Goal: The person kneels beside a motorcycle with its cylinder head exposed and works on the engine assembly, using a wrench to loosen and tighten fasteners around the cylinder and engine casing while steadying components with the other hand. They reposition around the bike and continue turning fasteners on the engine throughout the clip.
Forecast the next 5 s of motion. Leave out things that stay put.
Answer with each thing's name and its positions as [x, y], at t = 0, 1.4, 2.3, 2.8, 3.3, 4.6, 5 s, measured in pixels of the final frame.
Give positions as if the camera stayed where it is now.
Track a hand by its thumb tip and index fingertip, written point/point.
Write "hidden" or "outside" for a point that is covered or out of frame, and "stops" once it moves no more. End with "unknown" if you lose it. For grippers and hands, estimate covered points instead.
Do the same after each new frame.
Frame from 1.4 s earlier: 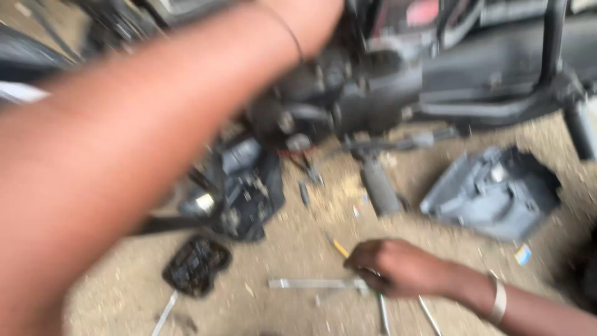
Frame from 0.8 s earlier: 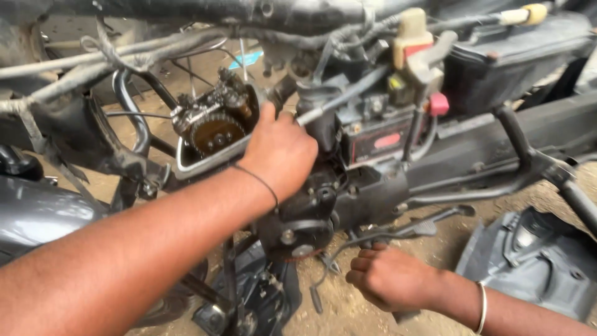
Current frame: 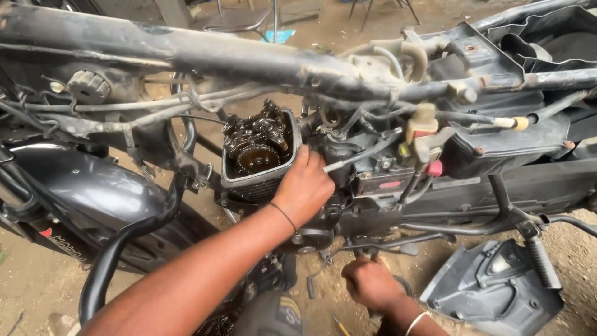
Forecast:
small metal bolt: hidden hidden [349, 282] [341, 267] hidden hidden hidden
right hand: [352, 284]/[349, 282] [347, 285]/[339, 275] [344, 287]/[339, 277] [339, 267]/[331, 261] [366, 276]/[369, 265] [351, 280]/[373, 262] [353, 281]/[375, 262]

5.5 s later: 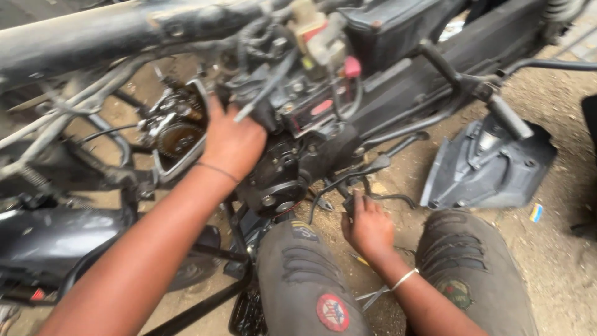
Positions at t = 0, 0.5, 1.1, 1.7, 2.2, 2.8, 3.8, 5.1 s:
left hand: [250, 134]/[245, 132] [252, 139]/[248, 139] [250, 137]/[249, 133] [248, 133]/[251, 116] [249, 135]/[246, 133] [247, 141]/[245, 142] [248, 137]/[246, 130] [244, 139]/[243, 139]

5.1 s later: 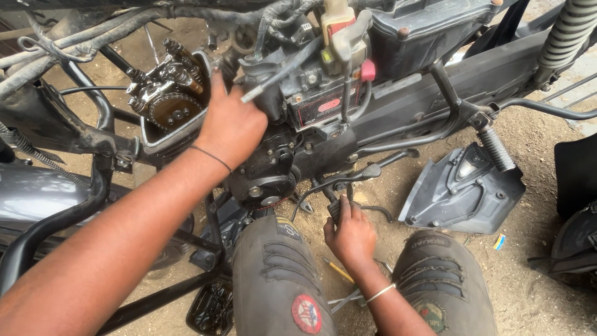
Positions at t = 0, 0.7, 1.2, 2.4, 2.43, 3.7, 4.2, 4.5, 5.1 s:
left hand: [247, 122]/[245, 122] [261, 143]/[259, 136] [339, 273]/[341, 247] [261, 128]/[259, 131] [261, 128]/[259, 131] [256, 132]/[255, 134] [257, 132]/[255, 133] [259, 133]/[257, 134] [263, 131]/[261, 132]
right hand: [331, 221]/[347, 196] [332, 220]/[348, 195] [352, 229]/[336, 229] [339, 232]/[349, 236] [339, 232]/[349, 236] [338, 233]/[347, 234] [340, 235]/[349, 235] stops

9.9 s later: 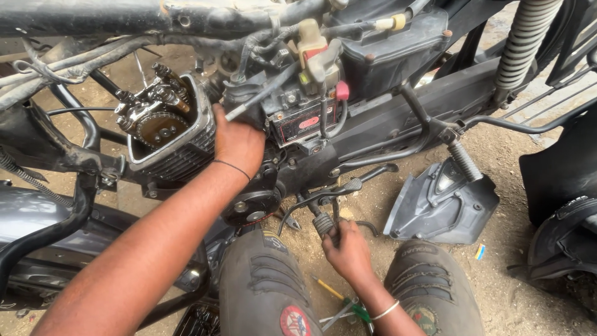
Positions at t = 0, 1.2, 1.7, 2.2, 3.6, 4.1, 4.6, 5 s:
left hand: [247, 145]/[245, 148] [250, 143]/[250, 146] [250, 147]/[247, 149] [176, 132]/[170, 127] [159, 149]/[154, 155] [162, 148]/[156, 152] [158, 150]/[154, 154] [156, 153]/[149, 152]

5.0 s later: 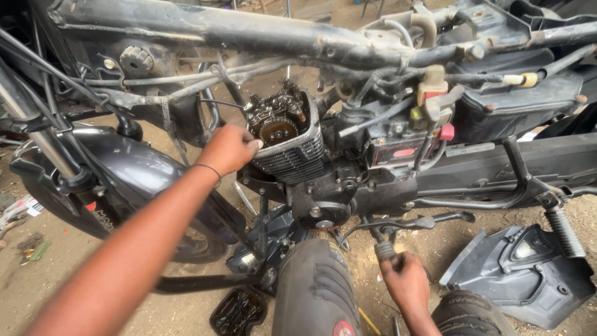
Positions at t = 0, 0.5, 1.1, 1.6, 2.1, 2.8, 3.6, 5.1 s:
left hand: [258, 143]/[252, 141] [222, 149]/[262, 140] [238, 150]/[268, 142] [235, 146]/[268, 146] [242, 154]/[265, 154] [245, 160]/[289, 130] [258, 171]/[305, 137] [259, 172]/[301, 137]

